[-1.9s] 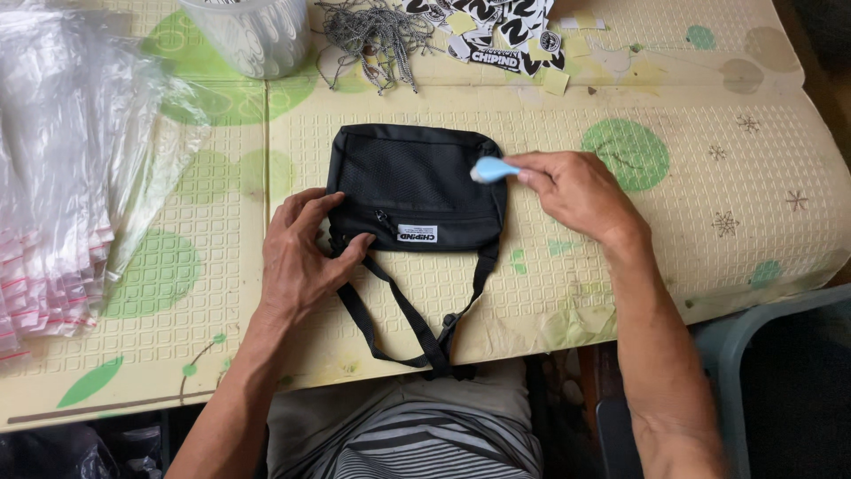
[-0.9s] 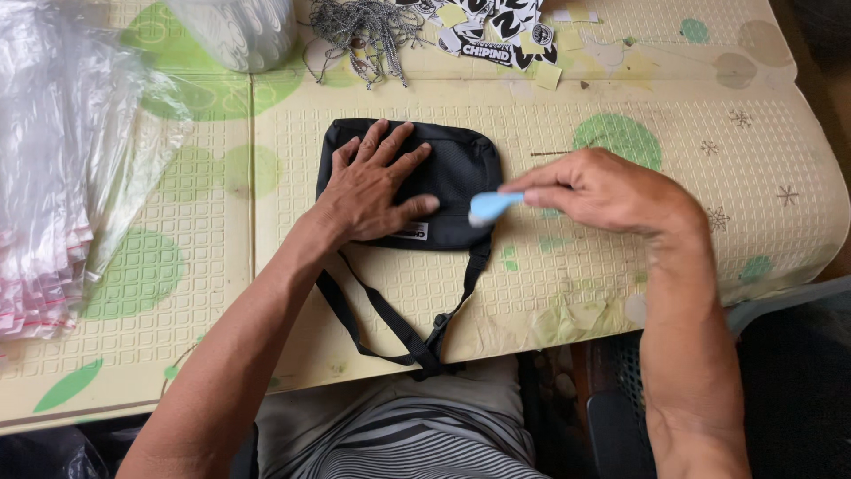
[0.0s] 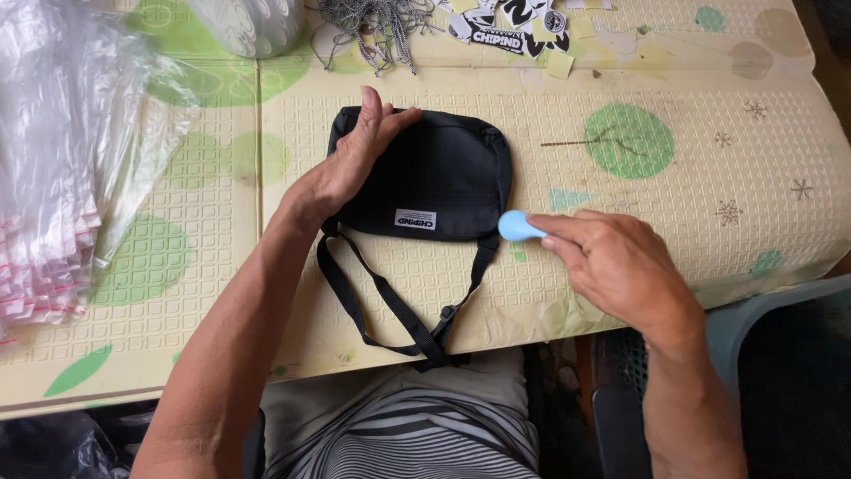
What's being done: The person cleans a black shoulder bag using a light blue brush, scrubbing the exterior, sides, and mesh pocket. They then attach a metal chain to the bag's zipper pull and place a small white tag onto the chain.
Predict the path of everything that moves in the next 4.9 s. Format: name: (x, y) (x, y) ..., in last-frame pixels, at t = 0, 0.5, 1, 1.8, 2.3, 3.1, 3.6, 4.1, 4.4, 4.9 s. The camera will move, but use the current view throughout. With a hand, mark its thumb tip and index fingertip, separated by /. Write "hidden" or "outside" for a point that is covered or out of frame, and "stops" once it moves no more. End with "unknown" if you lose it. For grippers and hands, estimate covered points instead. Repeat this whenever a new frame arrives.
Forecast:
light blue brush: (544, 233) (402, 227) (463, 214) (464, 219) (349, 242) (385, 120) (541, 145) (529, 130) (542, 131) (542, 131)
left hand: (366, 94)/(419, 110) (357, 92)/(418, 112) (337, 106)/(375, 113) (315, 216)/(334, 186) (311, 212)/(329, 191) (349, 178)/(321, 167) (349, 175)/(339, 151) (491, 151)/(481, 148) (493, 130)/(469, 137) (483, 142)/(479, 128)
right hand: (547, 243)/(528, 215) (408, 236)/(388, 213) (468, 222)/(447, 201) (465, 228)/(450, 203) (354, 253)/(330, 228) (387, 127)/(366, 105) (545, 157)/(527, 129) (535, 136)/(532, 104) (545, 138)/(542, 112) (543, 141)/(545, 116)

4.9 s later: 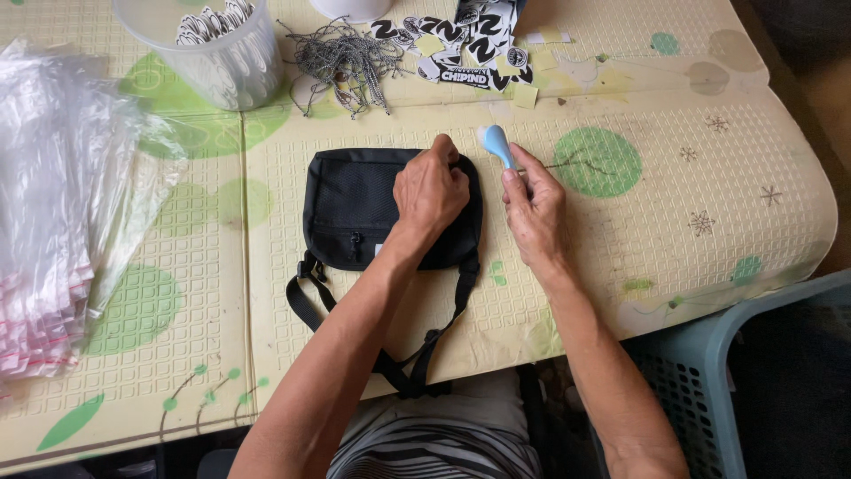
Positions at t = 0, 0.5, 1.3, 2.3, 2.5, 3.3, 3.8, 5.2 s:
light blue brush: (509, 161) (504, 155) (478, 144) (498, 181) (509, 161) (498, 171) (511, 245) (570, 214)
left hand: (455, 175)/(451, 161) (459, 174)/(461, 166) (457, 159)/(433, 151) (444, 170)/(423, 152) (451, 171)/(428, 154) (450, 168)/(430, 153) (450, 165)/(431, 153) (371, 244)/(372, 248)
right hand: (511, 171)/(511, 147) (493, 162)/(493, 170) (474, 154)/(482, 175) (501, 186)/(489, 190) (513, 166)/(495, 158) (509, 179)/(490, 170) (520, 252)/(497, 254) (385, 273)/(386, 275)

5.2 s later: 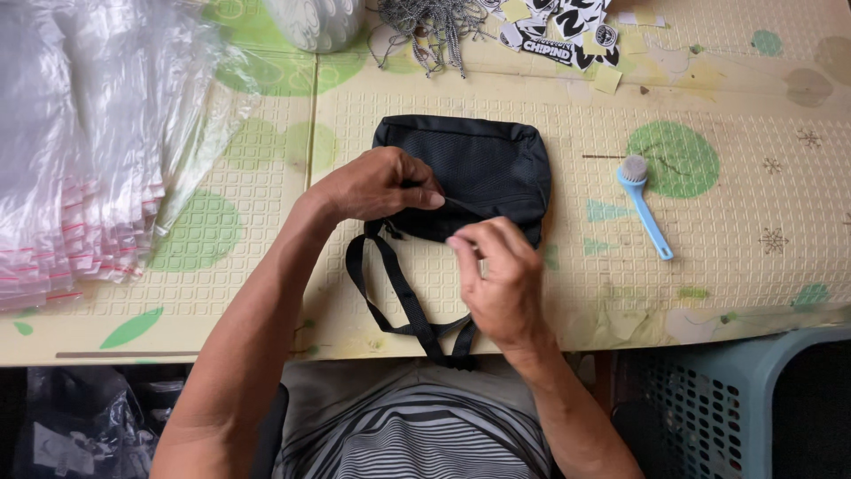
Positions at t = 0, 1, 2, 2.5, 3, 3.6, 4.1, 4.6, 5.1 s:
left hand: (440, 204)/(438, 208) (443, 219)/(435, 214) (448, 207)/(438, 205) (444, 226)/(445, 205) (481, 243)/(474, 228) (485, 210)/(473, 208) (489, 215)/(475, 214) (498, 223)/(479, 215) (483, 230)/(475, 219)
right hand: (453, 234)/(454, 236) (436, 248)/(447, 252) (487, 229)/(503, 228) (522, 205)/(525, 191) (521, 207)/(526, 200) (512, 209)/(526, 198) (514, 223)/(536, 198) (525, 208)/(541, 197) (521, 209)/(536, 198)

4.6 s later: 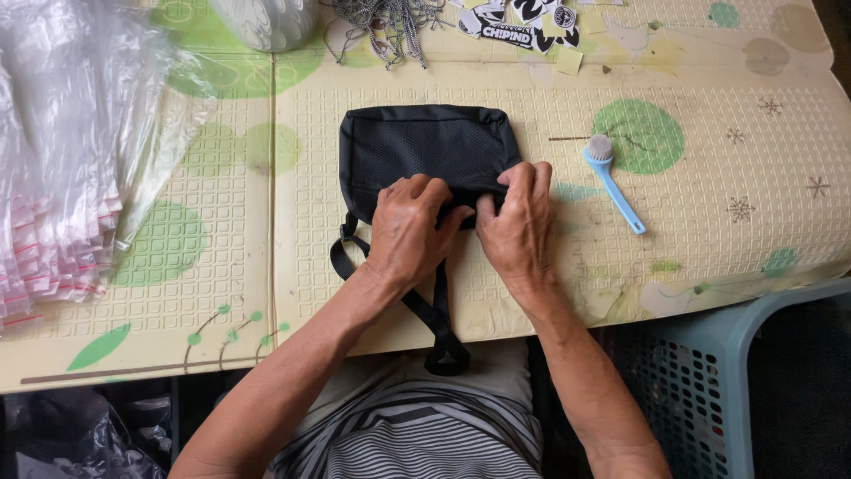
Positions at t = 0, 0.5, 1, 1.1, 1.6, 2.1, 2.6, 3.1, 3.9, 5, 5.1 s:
left hand: (464, 212)/(444, 205) (450, 220)/(441, 210) (452, 212)/(438, 202) (450, 205)/(437, 199) (423, 209)/(435, 207) (374, 215)/(380, 221) (342, 253)/(355, 239) (344, 238)/(351, 235) (343, 230)/(347, 225) (326, 229)/(348, 221) (319, 230)/(348, 219)
right hand: (492, 195)/(506, 183) (487, 196)/(501, 184) (441, 242)/(454, 244) (424, 245)/(447, 248) (460, 197)/(470, 203) (481, 199)/(469, 178) (481, 196)/(470, 176) (481, 193)/(488, 170) (458, 221)/(460, 220) (482, 323)/(483, 319) (499, 358)/(488, 345)

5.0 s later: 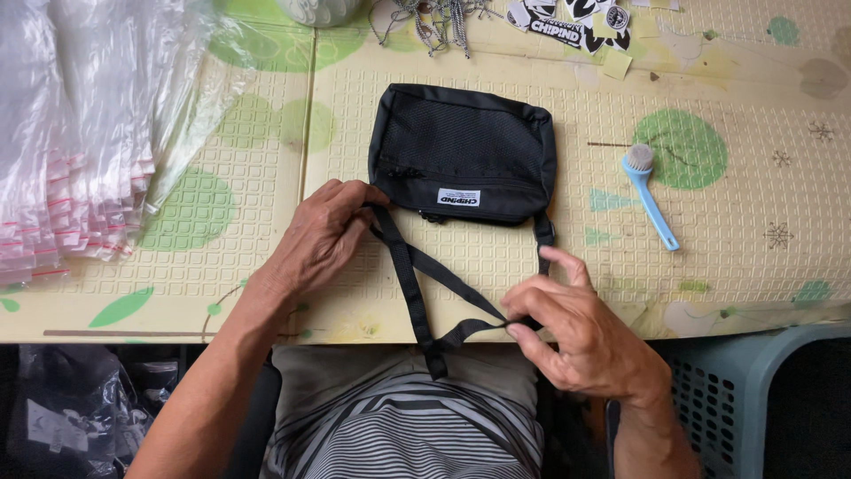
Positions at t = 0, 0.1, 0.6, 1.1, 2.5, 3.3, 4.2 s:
black shoulder bag: (463, 156) (462, 159) (456, 161) (447, 150) (437, 136) (456, 153) (440, 158)
left hand: (359, 213)/(382, 207) (352, 214)/(381, 205) (359, 203)/(369, 190) (341, 193)/(356, 178) (368, 222)/(366, 198) (354, 216)/(362, 201) (367, 220)/(361, 214)
right hand: (510, 325)/(513, 321) (529, 362)/(519, 348) (561, 314)/(549, 292) (644, 283)/(607, 294) (595, 314)/(586, 304) (627, 235)/(633, 225) (627, 263)/(625, 244)

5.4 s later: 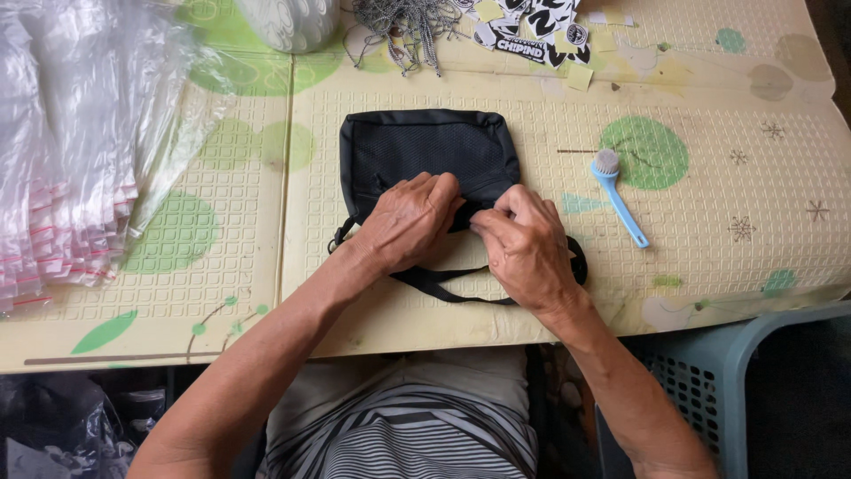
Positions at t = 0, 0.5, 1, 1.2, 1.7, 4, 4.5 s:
left hand: (455, 205)/(444, 204) (459, 213)/(452, 212) (462, 212)/(453, 211) (464, 213)/(454, 214) (474, 218)/(465, 215) (449, 213)/(458, 204) (447, 205)/(444, 200)
right hand: (475, 220)/(477, 227) (493, 218)/(511, 175) (529, 256)/(525, 255) (492, 233)/(489, 238) (508, 188)/(503, 175) unknown

